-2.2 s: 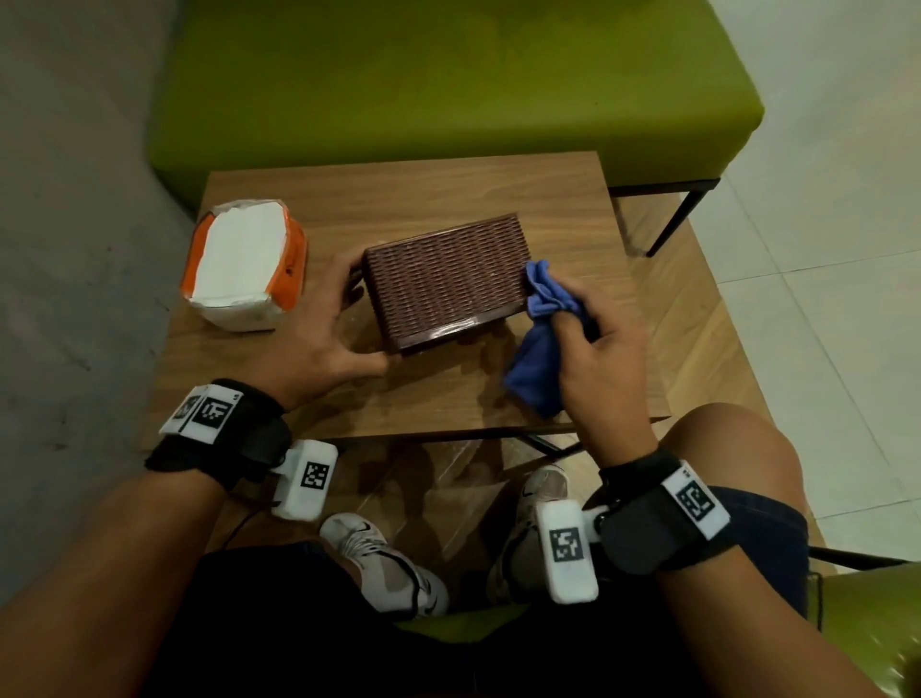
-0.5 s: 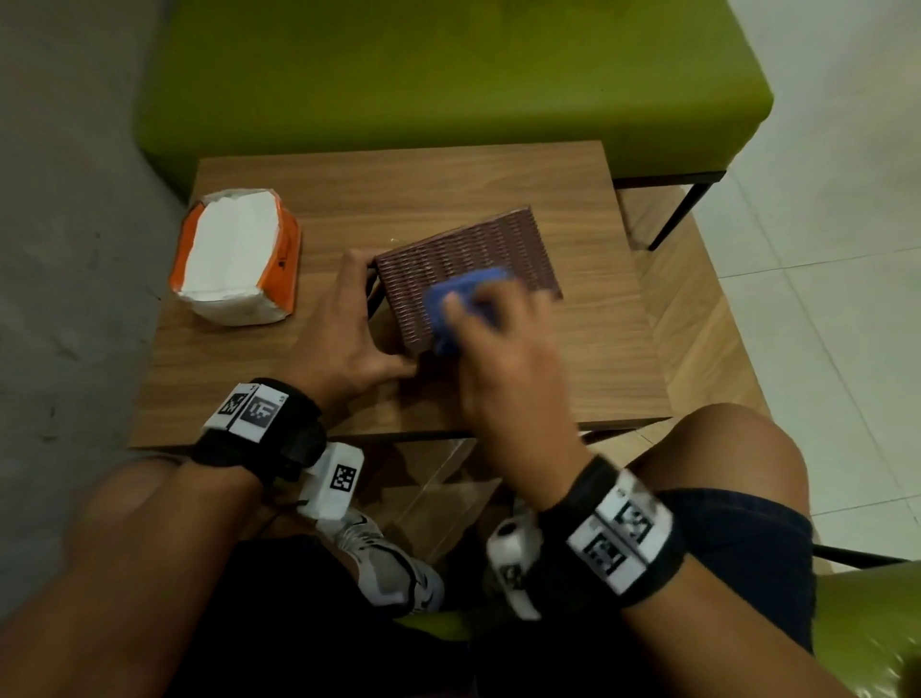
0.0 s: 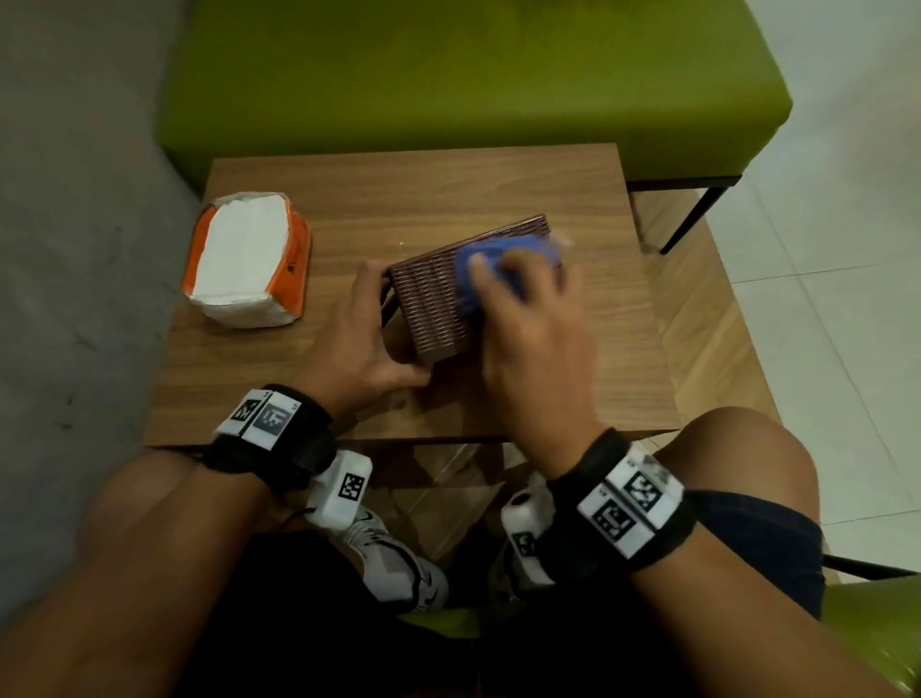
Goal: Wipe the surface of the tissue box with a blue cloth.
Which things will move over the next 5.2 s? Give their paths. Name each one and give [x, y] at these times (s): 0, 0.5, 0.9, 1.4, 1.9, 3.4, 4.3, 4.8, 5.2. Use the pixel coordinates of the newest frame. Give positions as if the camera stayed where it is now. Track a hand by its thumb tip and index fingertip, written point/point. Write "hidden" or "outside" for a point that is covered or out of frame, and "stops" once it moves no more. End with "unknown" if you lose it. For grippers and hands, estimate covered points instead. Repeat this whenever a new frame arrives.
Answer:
brown woven tissue box: [479, 286] [486, 290] [487, 286] [488, 289] [489, 287] [485, 287] [486, 257] [472, 257] [481, 265]
blue cloth: [497, 268] [463, 284] [474, 263] [477, 269] [526, 265] [586, 396] [511, 383] [595, 345] [548, 269]
left hand: [438, 367]/[410, 277] [443, 363]/[417, 273] [444, 367]/[421, 267] [444, 370]/[421, 272] [448, 368]/[422, 268] [447, 374]/[415, 249] [466, 342]/[419, 213] [450, 339]/[409, 217] [447, 351]/[423, 230]
right hand: [493, 307]/[483, 259] [480, 298]/[465, 277] [487, 274]/[474, 264] [493, 276]/[479, 263] [537, 280]/[528, 263] [618, 355]/[593, 339] [535, 376]/[501, 359] [611, 319]/[608, 275] [556, 307]/[561, 264]

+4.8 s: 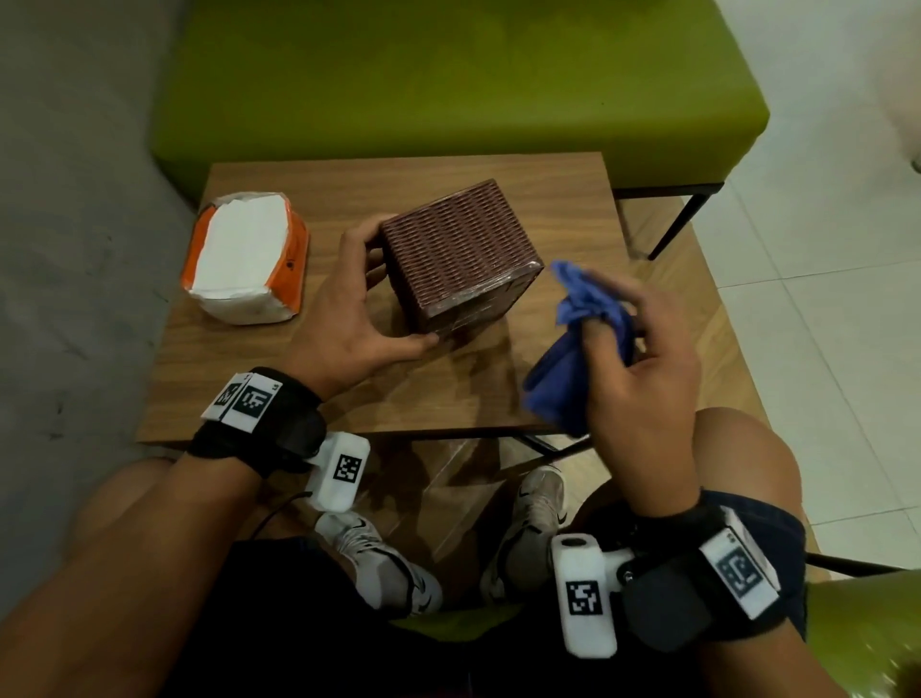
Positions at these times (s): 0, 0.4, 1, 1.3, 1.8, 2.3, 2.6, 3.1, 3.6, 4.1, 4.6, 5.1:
brown woven tissue box: [459, 262] [468, 269] [473, 271] [464, 274] [474, 272] [464, 271] [479, 295] [493, 293] [508, 263] [487, 257] [489, 261] [474, 278]
blue cloth: [578, 345] [532, 273] [423, 312] [489, 228] [411, 281] [497, 244] [552, 306] [560, 306] [568, 293] [494, 261] [479, 238] [499, 247]
left hand: [439, 342]/[398, 224] [436, 355]/[411, 236] [440, 335]/[414, 255] [443, 352]/[420, 247] [450, 355]/[417, 254] [447, 356]/[411, 248] [428, 302]/[390, 229] [439, 362]/[420, 232] [452, 366]/[429, 246] [426, 341]/[414, 271] [438, 353]/[423, 273] [435, 368]/[418, 291]
right hand: [593, 321]/[590, 278] [540, 309]/[544, 267] [449, 341]/[430, 308] [492, 275]/[479, 238] [442, 323]/[415, 290] [511, 278]/[493, 244] [578, 247]/[565, 216] [586, 240]/[574, 210] [603, 227]/[607, 187] [510, 300]/[499, 264] [493, 279]/[483, 256] [520, 274]/[505, 249]

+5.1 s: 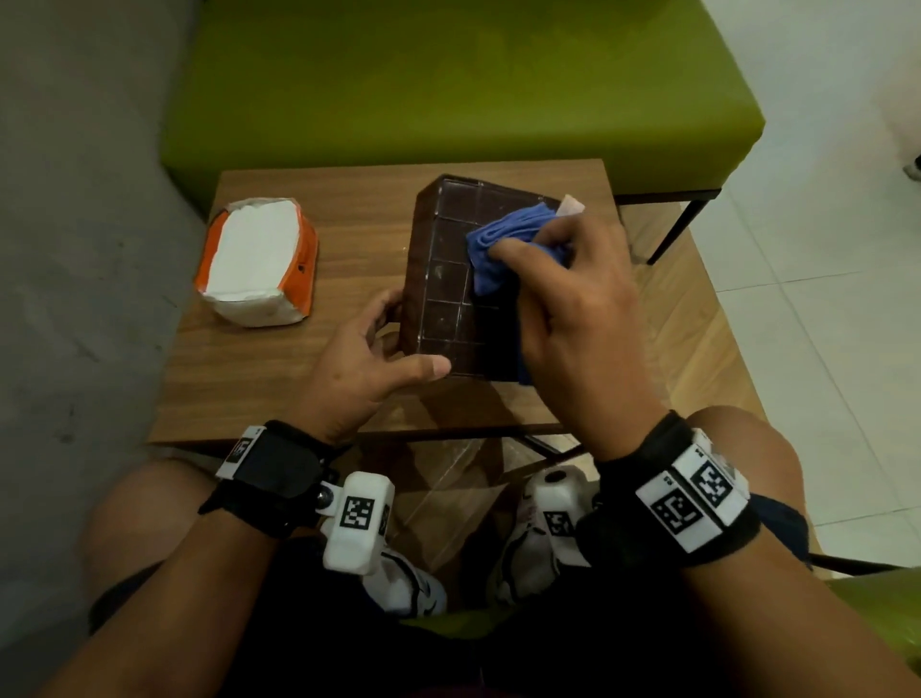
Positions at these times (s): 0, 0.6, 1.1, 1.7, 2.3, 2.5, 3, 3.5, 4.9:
brown woven tissue box: [484, 279] [479, 280] [488, 285] [483, 305] [476, 283] [479, 283] [474, 283] [480, 288] [488, 280]
blue cloth: [508, 249] [489, 273] [536, 251] [508, 234] [531, 300] [510, 300] [552, 291] [573, 272] [532, 279]
left hand: [446, 366]/[428, 293] [441, 366]/[414, 285] [442, 373]/[425, 288] [432, 379]/[426, 314] [416, 363]/[414, 307] [418, 365]/[415, 307] [416, 368]/[418, 311] [415, 360]/[419, 310] [441, 370]/[418, 294]
right hand: [529, 275]/[514, 251] [516, 297]/[497, 272] [560, 279]/[542, 247] [532, 248]/[513, 227] [561, 309]/[541, 283] [537, 330]/[518, 306] [586, 301]/[565, 271] [603, 290]/[583, 259] [557, 302]/[542, 264]

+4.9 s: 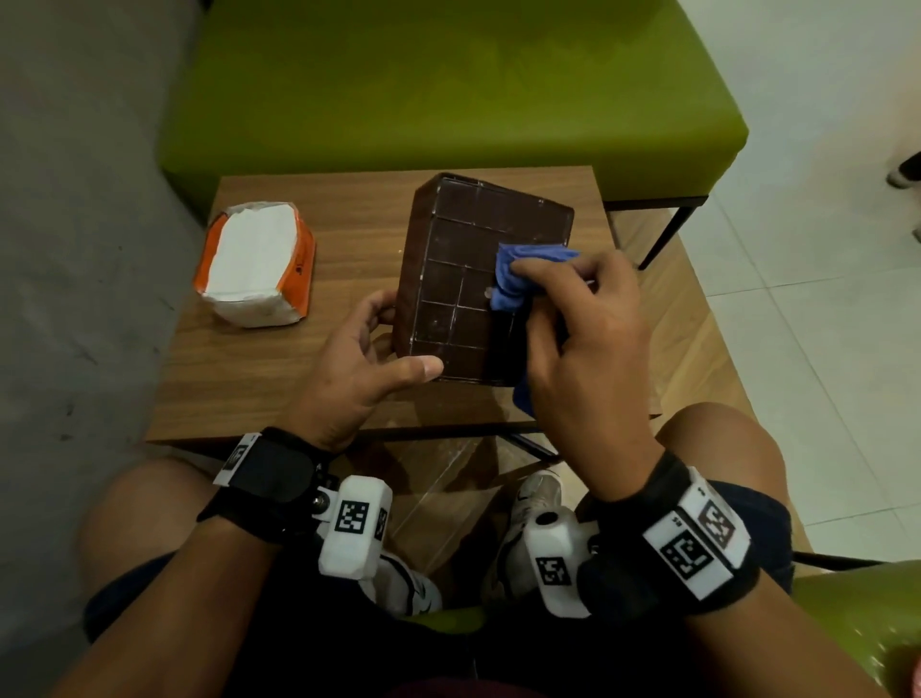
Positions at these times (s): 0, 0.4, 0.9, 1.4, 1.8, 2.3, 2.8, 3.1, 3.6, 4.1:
brown woven tissue box: [481, 279] [490, 282] [487, 291] [488, 287] [488, 289] [484, 276] [492, 318] [494, 323] [468, 301] [468, 308]
blue cloth: [522, 276] [477, 246] [510, 223] [459, 264] [486, 238] [540, 222] [531, 235] [525, 235] [472, 268] [497, 240]
left hand: [436, 365]/[413, 293] [448, 371]/[424, 305] [442, 372]/[423, 307] [443, 370]/[422, 309] [439, 369]/[421, 309] [438, 365]/[413, 294] [446, 334]/[439, 305] [434, 324]/[424, 275] [424, 287]/[409, 278] [426, 294]/[409, 280]
right hand: [546, 299]/[531, 262] [489, 305]/[479, 263] [534, 266]/[516, 218] [490, 323]/[464, 277] [524, 287]/[494, 245] [563, 280]/[537, 230] [563, 276]/[545, 216] [557, 279]/[528, 228] [472, 334]/[458, 281] [509, 286]/[492, 238]

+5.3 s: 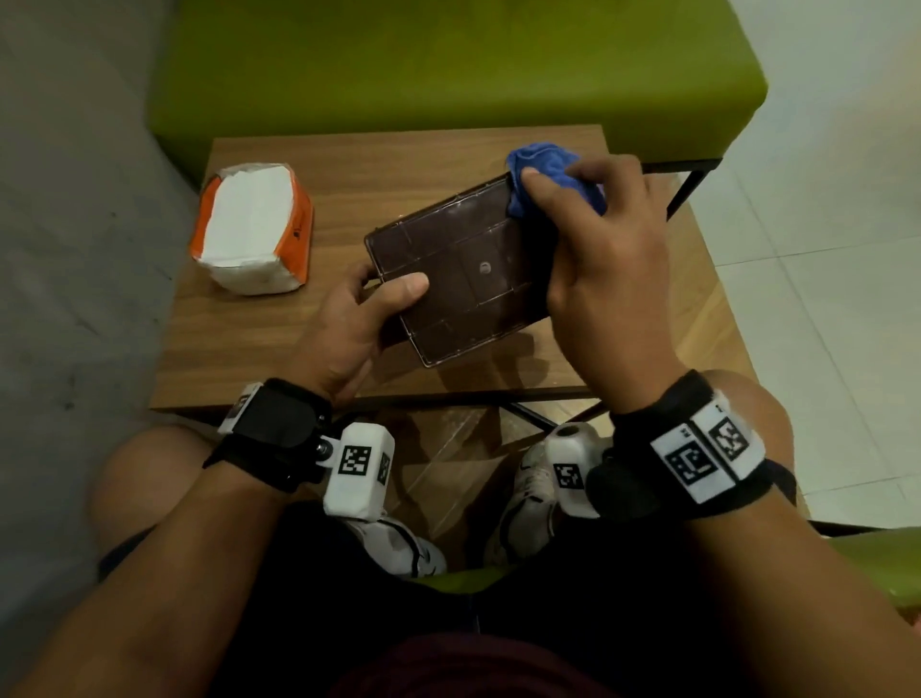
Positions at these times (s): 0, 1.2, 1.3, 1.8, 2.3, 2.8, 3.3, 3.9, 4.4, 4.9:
brown woven tissue box: [475, 268] [487, 276] [485, 274] [494, 278] [498, 280] [477, 267] [483, 273] [470, 257] [474, 257] [471, 238]
blue cloth: [547, 178] [496, 229] [538, 207] [456, 249] [448, 259] [555, 239] [525, 241] [531, 277] [519, 290] [522, 256]
left hand: [426, 278]/[410, 254] [433, 299]/[413, 255] [435, 299]/[413, 255] [436, 294]/[418, 254] [440, 300]/[419, 253] [421, 290]/[403, 251] [425, 290]/[408, 251] [418, 279]/[397, 244] [420, 278]/[399, 243] [420, 269]/[405, 232]
right hand: [563, 223]/[543, 175] [509, 268]/[495, 232] [542, 246]/[528, 209] [467, 279]/[447, 262] [463, 294]/[438, 275] [572, 248]/[558, 213] [542, 263]/[524, 238] [542, 299]/[524, 273] [535, 312]/[513, 293] [521, 298]/[506, 278]

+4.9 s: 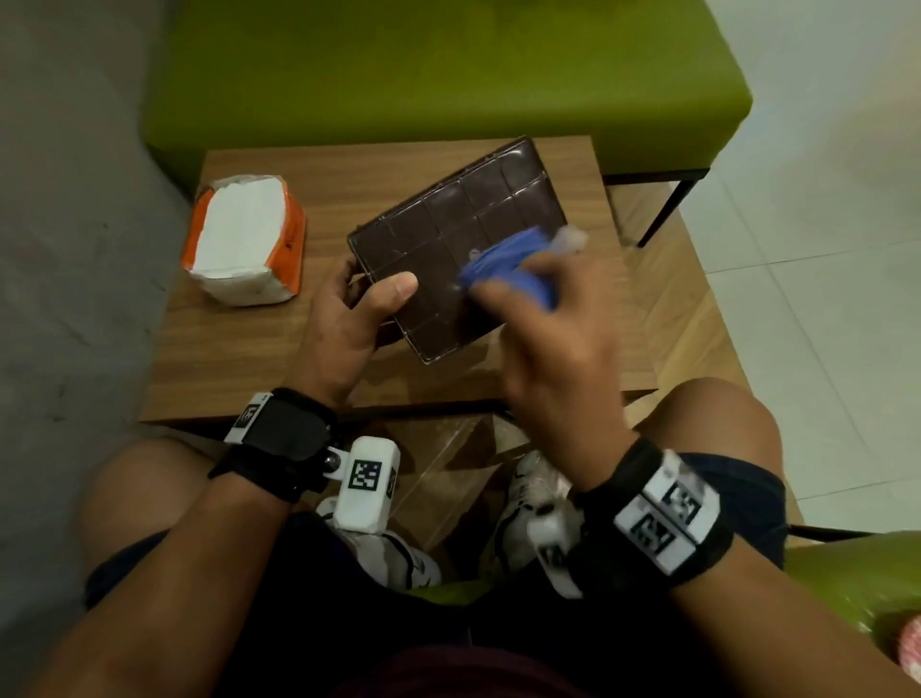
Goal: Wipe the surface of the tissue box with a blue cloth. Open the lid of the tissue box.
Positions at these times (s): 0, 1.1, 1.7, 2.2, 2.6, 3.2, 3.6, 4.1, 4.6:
brown woven tissue box: [460, 249] [450, 236] [485, 223] [456, 256] [452, 252] [456, 259] [488, 279] [466, 291] [426, 282]
blue cloth: [511, 266] [559, 270] [458, 287] [509, 275] [537, 206] [544, 244] [488, 244] [511, 233] [596, 254]
left hand: [410, 279]/[396, 243] [399, 270]/[397, 252] [425, 256]/[417, 250] [397, 278]/[396, 244] [395, 276]/[385, 236] [420, 318]/[384, 251] [420, 287]/[424, 264] [385, 263]/[411, 266] [350, 219]/[379, 256]
right hand: [510, 308]/[495, 288] [554, 282]/[544, 288] [453, 316]/[441, 306] [513, 305]/[499, 286] [554, 226]/[537, 197] [582, 230]/[548, 201] [501, 272]/[475, 249] [520, 248]/[494, 215] [610, 218]/[592, 197]

